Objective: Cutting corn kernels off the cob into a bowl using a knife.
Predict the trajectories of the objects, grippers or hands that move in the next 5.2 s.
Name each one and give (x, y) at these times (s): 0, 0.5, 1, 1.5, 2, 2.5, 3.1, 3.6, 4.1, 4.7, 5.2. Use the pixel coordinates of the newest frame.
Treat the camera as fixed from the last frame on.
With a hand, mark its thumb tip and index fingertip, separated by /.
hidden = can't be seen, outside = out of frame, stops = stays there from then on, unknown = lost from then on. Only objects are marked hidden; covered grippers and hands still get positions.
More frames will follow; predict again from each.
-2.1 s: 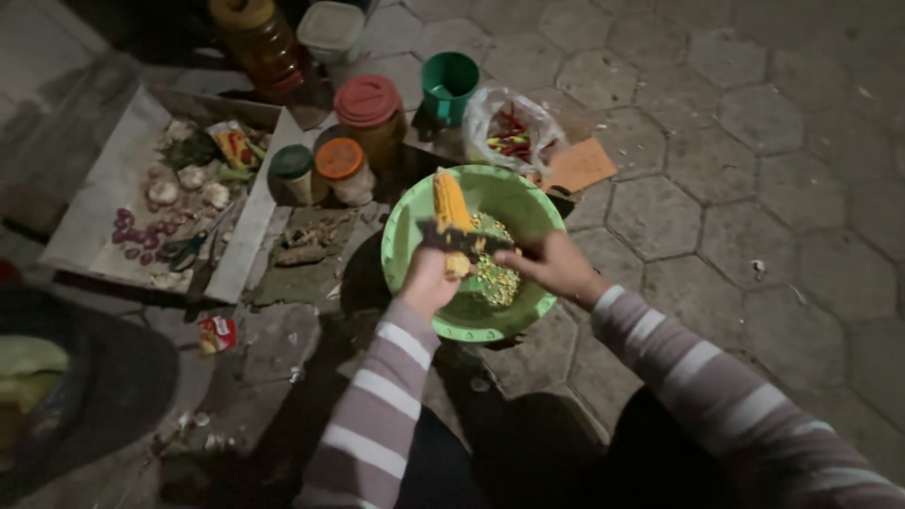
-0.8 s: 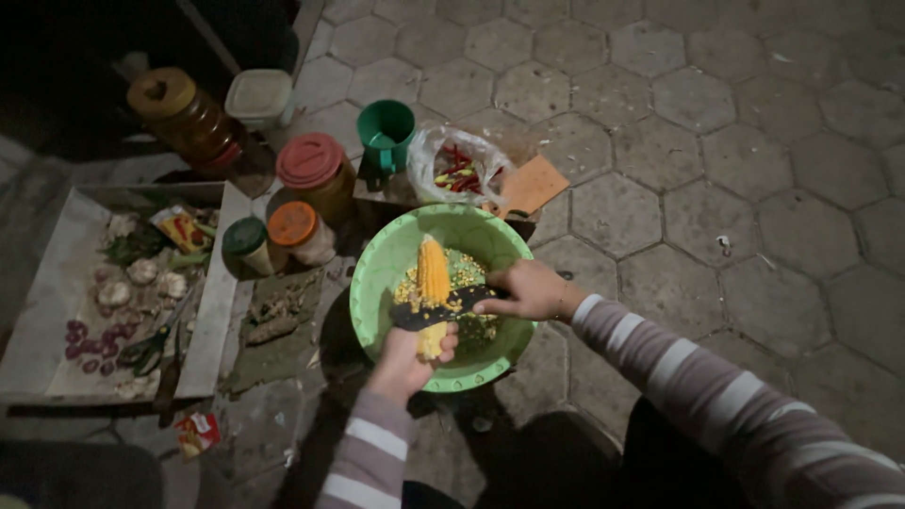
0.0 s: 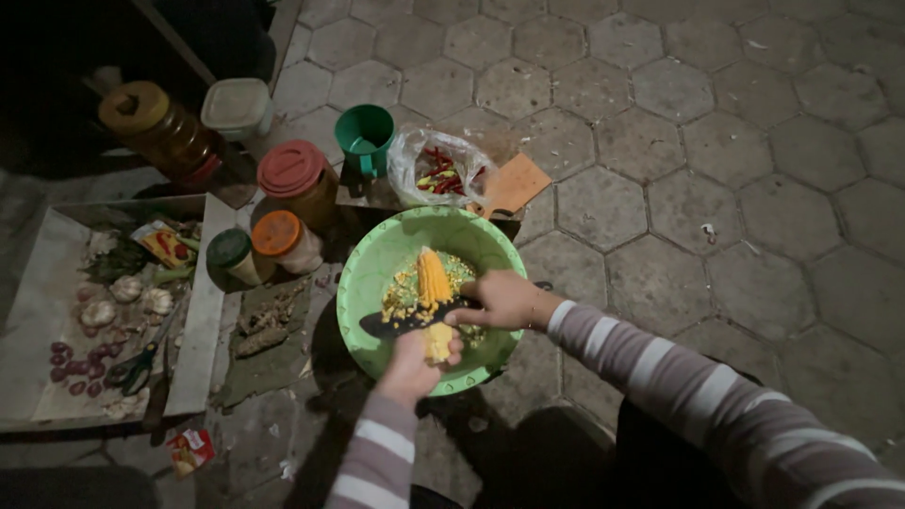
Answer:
yellow corn cob: (434, 303) (412, 300) (416, 296) (418, 296) (418, 300) (428, 306) (423, 305) (432, 304) (430, 302) (431, 309) (428, 324)
dark-bladed knife: (424, 315) (437, 297) (426, 310) (430, 310) (433, 301) (433, 308) (451, 274) (423, 327) (431, 314) (429, 307) (440, 290)
left hand: (428, 310)/(445, 313) (407, 322)/(423, 323) (401, 292)/(427, 296) (405, 298)/(430, 309) (411, 313)/(431, 313) (425, 322)/(440, 326) (401, 299)/(436, 301) (414, 298)/(441, 299) (423, 307)/(442, 311) (420, 313)/(440, 318) (405, 303)/(442, 313)
right hand: (450, 322)/(478, 306) (459, 300)/(478, 302) (445, 315)/(473, 316) (458, 315)/(485, 309) (459, 307)/(485, 298) (457, 313)/(481, 303) (465, 273)/(494, 300) (445, 334)/(468, 326) (452, 320)/(475, 313) (452, 316)/(471, 304) (459, 288)/(488, 309)

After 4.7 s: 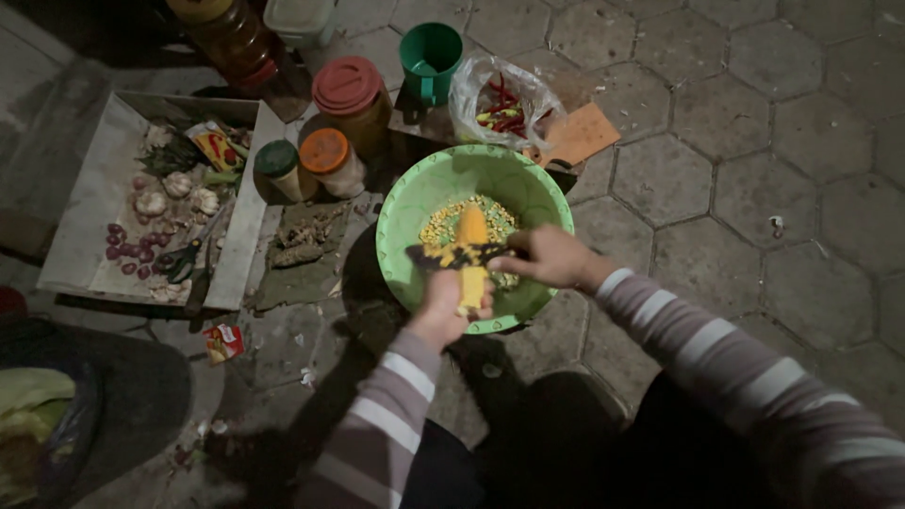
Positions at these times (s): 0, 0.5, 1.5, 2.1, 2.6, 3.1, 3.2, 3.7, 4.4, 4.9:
yellow corn cob: (472, 257) (468, 272) (460, 260) (457, 266) (462, 264) (462, 263) (464, 259) (455, 253) (457, 256) (456, 248)
dark-bladed knife: (472, 254) (487, 240) (476, 264) (480, 259) (483, 252) (479, 243) (485, 245) (462, 259) (454, 271) (474, 244)
left hand: (460, 259)/(480, 268) (448, 247)/(484, 264) (451, 263)/(474, 265) (442, 260)/(467, 268) (453, 256)/(471, 267) (445, 242)/(471, 256) (445, 242)/(470, 255) (443, 257)/(461, 253) (439, 261)/(457, 262) (448, 252)/(467, 252)
right hand: (495, 269)/(515, 260) (508, 241)/(534, 268) (501, 274)/(519, 273) (508, 267)/(531, 267) (508, 259)/(533, 263) (496, 247)/(527, 273) (498, 248)/(520, 274) (485, 269)/(501, 272) (484, 284)/(502, 280) (496, 252)/(514, 264)

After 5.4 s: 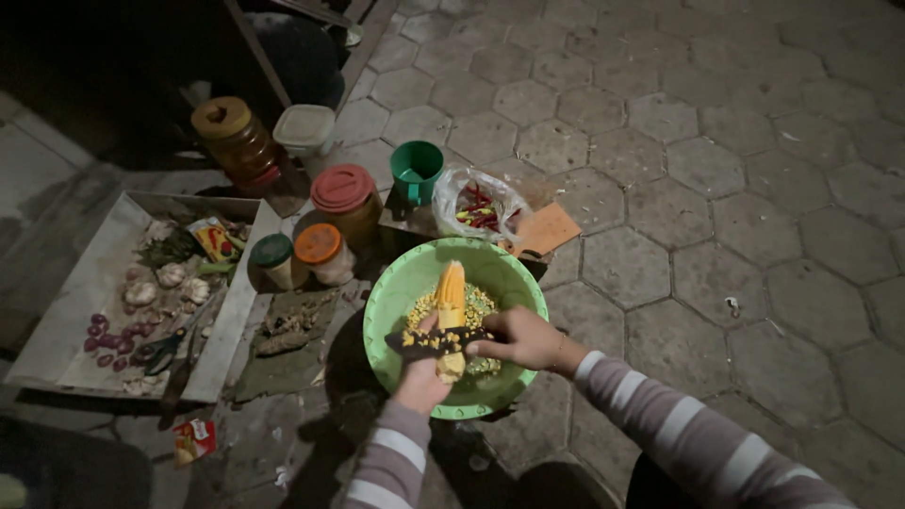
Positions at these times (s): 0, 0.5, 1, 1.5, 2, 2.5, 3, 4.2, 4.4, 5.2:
yellow corn cob: (451, 320) (460, 324) (449, 314) (458, 314) (469, 321) (464, 326) (452, 335) (462, 334) (459, 338) (452, 340)
dark-bladed knife: (450, 339) (460, 328) (459, 312) (453, 330) (460, 326) (459, 327) (483, 319) (460, 329) (465, 330) (482, 304)
left hand: (430, 313)/(447, 308) (447, 318)/(465, 319) (436, 314)/(455, 315) (437, 310)/(465, 315) (460, 322)/(479, 322) (456, 336)/(478, 335) (433, 326)/(459, 330) (455, 335)/(475, 341) (451, 340)/(470, 344) (441, 314)/(462, 323)
right hand: (473, 354)/(498, 345) (479, 341)/(504, 334) (481, 324)/(490, 328) (473, 343)/(496, 335) (481, 336)/(493, 333) (480, 335)/(500, 330) (498, 316)/(523, 338) (481, 339)/(503, 333) (486, 337)/(504, 330) (495, 304)/(513, 335)

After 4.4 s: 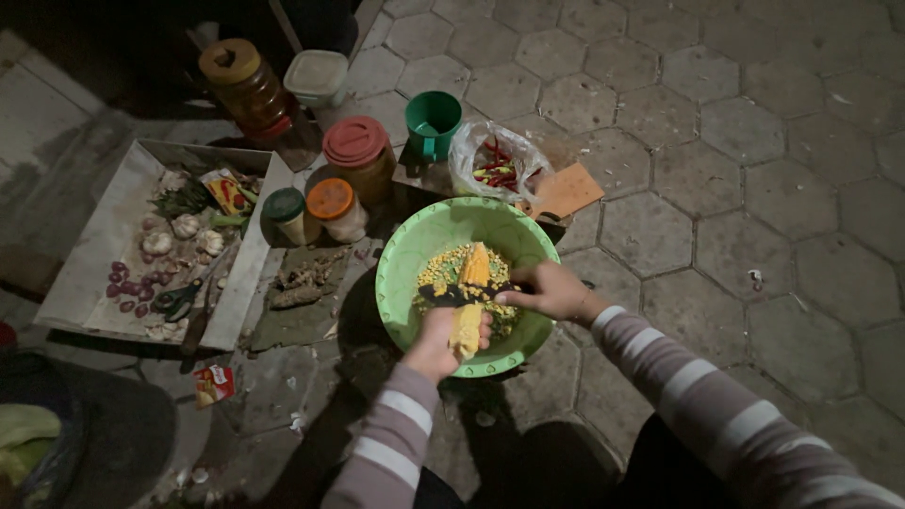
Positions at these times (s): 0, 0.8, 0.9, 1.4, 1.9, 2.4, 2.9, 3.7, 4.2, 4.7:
dark-bladed knife: (478, 294) (496, 268) (495, 273) (466, 304) (468, 295) (473, 293) (461, 310) (474, 293) (475, 302) (484, 299)
left hand: (462, 303)/(482, 307) (453, 276)/(475, 286) (454, 281)/(474, 285) (458, 286)/(483, 302) (472, 307)/(490, 313) (460, 295)/(483, 297) (455, 285)/(479, 297) (450, 291)/(470, 289) (442, 288)/(475, 305) (464, 298)/(482, 308)
right hand: (499, 302)/(518, 295) (510, 268)/(527, 301) (502, 275)/(525, 302) (488, 316)/(502, 315) (492, 304)/(514, 301) (494, 298)/(504, 312) (485, 320)/(508, 313) (493, 298)/(508, 313) (500, 312)/(518, 308) (509, 309)/(525, 303)

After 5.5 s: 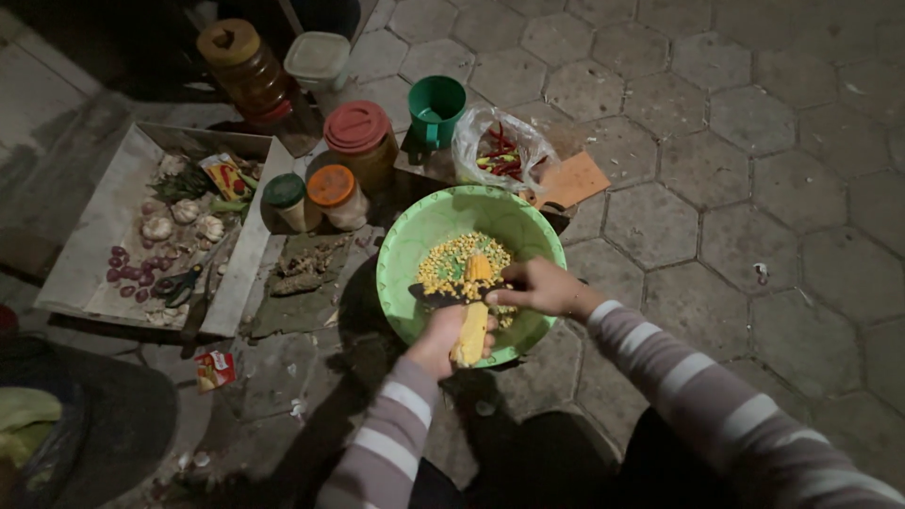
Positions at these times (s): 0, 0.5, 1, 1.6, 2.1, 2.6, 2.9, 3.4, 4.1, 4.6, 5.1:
dark-bladed knife: (470, 293) (496, 264) (462, 300) (479, 290) (473, 288) (485, 266) (460, 301) (484, 287) (472, 290) (489, 287) (473, 294)
left hand: (471, 301)/(489, 314) (448, 275)/(473, 282) (450, 278)/(477, 299) (454, 286)/(485, 297) (457, 288)/(481, 304) (449, 273)/(476, 285) (455, 278)/(480, 286) (449, 290)/(472, 305) (472, 300)/(488, 311) (465, 295)/(482, 309) (450, 279)/(478, 290)
right hand: (494, 303)/(516, 296) (504, 265)/(523, 290) (485, 312)/(500, 305) (502, 297)/(507, 292) (495, 297)/(513, 297) (502, 271)/(525, 298) (483, 312)/(502, 312) (506, 298)/(524, 297) (493, 300)/(503, 298) (510, 294)/(529, 296) (496, 307)/(510, 311)

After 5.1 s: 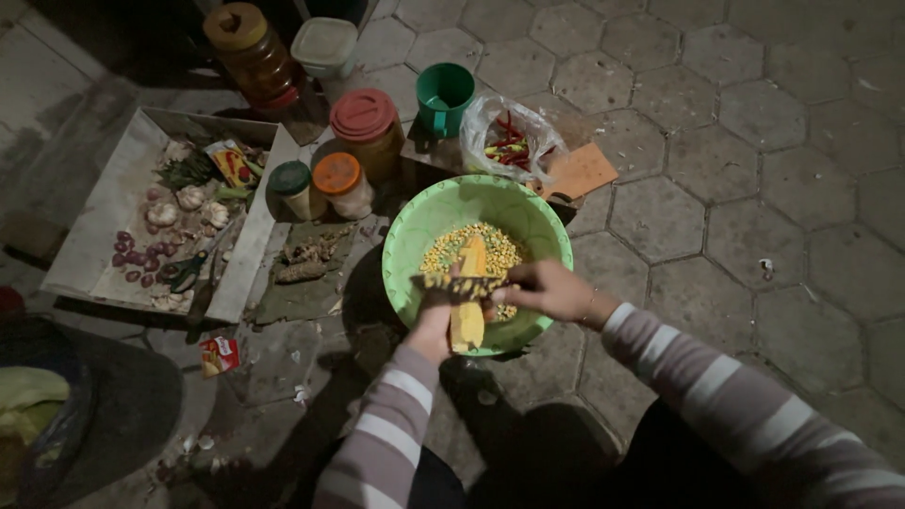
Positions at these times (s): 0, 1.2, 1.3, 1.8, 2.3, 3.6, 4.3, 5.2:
yellow corn cob: (470, 293) (462, 305) (456, 303) (468, 295) (460, 301) (472, 310) (465, 319) (464, 330)
dark-bladed knife: (475, 284) (487, 267) (487, 255) (461, 292) (486, 269) (474, 283) (484, 285) (492, 284)
left hand: (452, 269)/(481, 280) (449, 276)/(475, 289) (441, 271)/(469, 282) (449, 269)/(476, 275) (452, 279)/(471, 285) (490, 303)/(491, 304) (484, 310)/(482, 307) (482, 315)/(480, 316)
right hand: (498, 298)/(513, 302) (508, 273)/(517, 275) (504, 259)/(528, 285) (483, 304)/(503, 307) (509, 277)/(528, 274) (495, 297)/(520, 289) (508, 293)/(525, 283) (514, 288)/(531, 289)

